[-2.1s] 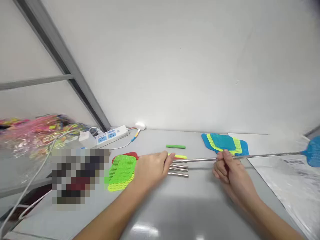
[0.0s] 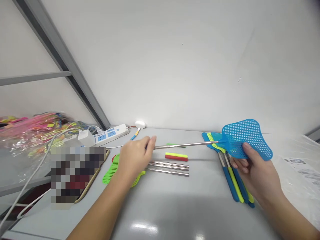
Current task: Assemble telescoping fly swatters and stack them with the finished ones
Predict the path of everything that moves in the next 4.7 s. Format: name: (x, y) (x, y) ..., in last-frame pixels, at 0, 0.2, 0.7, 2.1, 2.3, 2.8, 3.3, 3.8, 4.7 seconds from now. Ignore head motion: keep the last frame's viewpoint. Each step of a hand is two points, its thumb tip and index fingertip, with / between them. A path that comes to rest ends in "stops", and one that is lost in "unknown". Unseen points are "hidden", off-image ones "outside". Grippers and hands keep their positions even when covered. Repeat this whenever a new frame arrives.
blue telescoping fly swatter: (213, 142) (211, 142) (209, 152) (253, 134) (249, 143) (235, 153) (235, 152) (234, 151) (230, 150)
left hand: (154, 140)/(147, 152) (144, 134)/(137, 149) (167, 150)/(167, 160) (245, 180)/(244, 171) (244, 180)/(245, 173) (242, 179)/(243, 173) (241, 178)/(242, 169) stops
right hand: (243, 143)/(249, 158) (242, 144)/(248, 164) (221, 155)/(227, 181) (249, 149)/(250, 158) (249, 151)/(253, 164) (239, 160)/(242, 168) (234, 158)/(241, 167) (235, 158)/(239, 166) (238, 155)/(243, 165)

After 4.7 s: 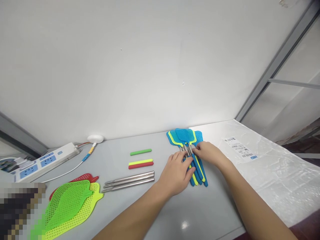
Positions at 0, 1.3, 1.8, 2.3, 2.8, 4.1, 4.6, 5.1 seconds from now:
blue telescoping fly swatter: (189, 145) (186, 145) (190, 145) (195, 144) (197, 146) hidden hidden hidden
left hand: (194, 168)/(195, 160) (195, 168)/(196, 159) (194, 168)/(195, 159) (194, 168)/(195, 158) (194, 168)/(195, 159) (195, 169)/(195, 157) (199, 174)/(198, 162) (199, 172)/(198, 161)

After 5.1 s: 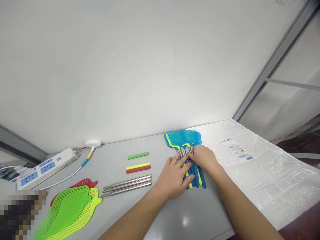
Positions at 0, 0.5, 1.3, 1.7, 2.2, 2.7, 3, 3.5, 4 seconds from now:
green handle grip: (138, 155) (138, 155) (138, 155) (138, 155) (135, 160) (157, 172) (171, 205) (160, 210) (157, 212)
telescoping metal rod: (126, 190) (126, 190) (126, 190) (126, 190) (126, 190) (128, 200) (132, 211) (132, 230) (102, 212)
left hand: (194, 176)/(194, 164) (193, 175)/(194, 162) (158, 165)/(161, 163) (101, 220)/(110, 207) (95, 220)/(105, 203) (114, 215)/(119, 208) (116, 216)/(119, 219) (124, 207)/(128, 216) (52, 197)/(78, 198)
right hand: (191, 152)/(194, 155) (191, 152)/(195, 157) (177, 157)/(185, 163) unknown

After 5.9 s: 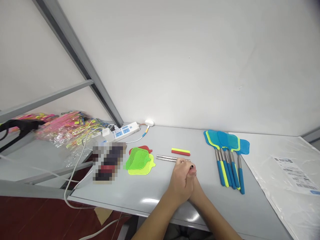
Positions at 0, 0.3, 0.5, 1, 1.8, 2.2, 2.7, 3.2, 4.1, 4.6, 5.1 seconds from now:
green handle grip: hidden hidden hidden hidden (174, 178) (182, 179) (183, 179) (183, 181) (203, 192) (202, 191) (207, 190)
telescoping metal rod: (191, 168) (192, 169) (193, 172) (190, 172) (157, 167) (166, 168) (171, 165) (169, 166) (184, 177) (182, 178) (187, 179)
green mesh swatter head: (138, 159) (138, 159) (138, 159) (138, 159) (138, 159) (138, 159) (141, 159) (141, 155) (158, 167) (158, 167) (165, 167)
left hand: (195, 169)/(198, 178) (193, 169)/(200, 176) (193, 170)/(201, 175) (190, 172)/(195, 181) (146, 156)/(154, 160) (158, 160)/(164, 165) (153, 164)/(146, 148) (149, 158)/(145, 146) (159, 155)/(154, 157) (162, 156)/(155, 157) (175, 159)/(168, 156)

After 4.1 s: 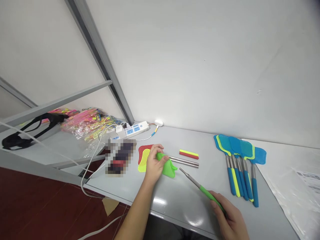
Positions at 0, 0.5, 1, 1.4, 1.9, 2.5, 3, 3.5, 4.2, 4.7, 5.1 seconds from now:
green handle grip: (211, 197) (210, 196) (216, 196) (217, 193) (213, 195) (209, 194) (209, 193) (204, 190) (207, 198) (203, 193) (210, 197)
green mesh swatter head: (166, 166) (166, 166) (174, 167) (175, 161) (172, 151) (171, 149) (171, 157) (168, 156) (173, 162) (171, 160) (157, 155)
left hand: (168, 154)/(163, 156) (171, 156)/(164, 156) (184, 160)/(177, 156) (176, 147)/(170, 139) (179, 157)/(182, 152) (182, 158)/(186, 156) (182, 163)/(185, 163) (180, 164)/(186, 163) (186, 173)/(191, 172) (184, 169)/(187, 168) (171, 163)/(175, 161)
right hand: (211, 203)/(206, 193) (211, 202)/(206, 193) (217, 198)/(212, 193) (219, 196)/(213, 191) (214, 199)/(207, 192) (211, 194)/(205, 204) (207, 187)/(208, 203) (198, 189)/(197, 189) (199, 191)/(199, 202) (191, 180)/(189, 186) (199, 188)/(209, 205)

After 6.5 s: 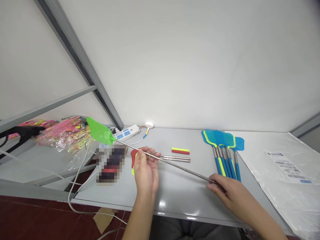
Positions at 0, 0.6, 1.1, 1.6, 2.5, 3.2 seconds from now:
green handle grip: (243, 194) (265, 199) (250, 188) (238, 180) (233, 190) (227, 190)
telescoping metal rod: (167, 162) (167, 162) (167, 155) (163, 150) (166, 158) (166, 154)
green mesh swatter head: (101, 132) (76, 129) (92, 126) (95, 117) (85, 119) (93, 109)
left hand: (142, 150)/(148, 150) (120, 144)/(127, 145) (132, 141)/(142, 139) (141, 137)/(151, 142) (173, 157)/(180, 160) (179, 156)/(187, 160)
right hand: (209, 184)/(212, 188) (217, 182)/(224, 187) (232, 182)/(244, 188) (228, 180)/(234, 182) (227, 189)/(226, 187) (219, 189)/(218, 189)

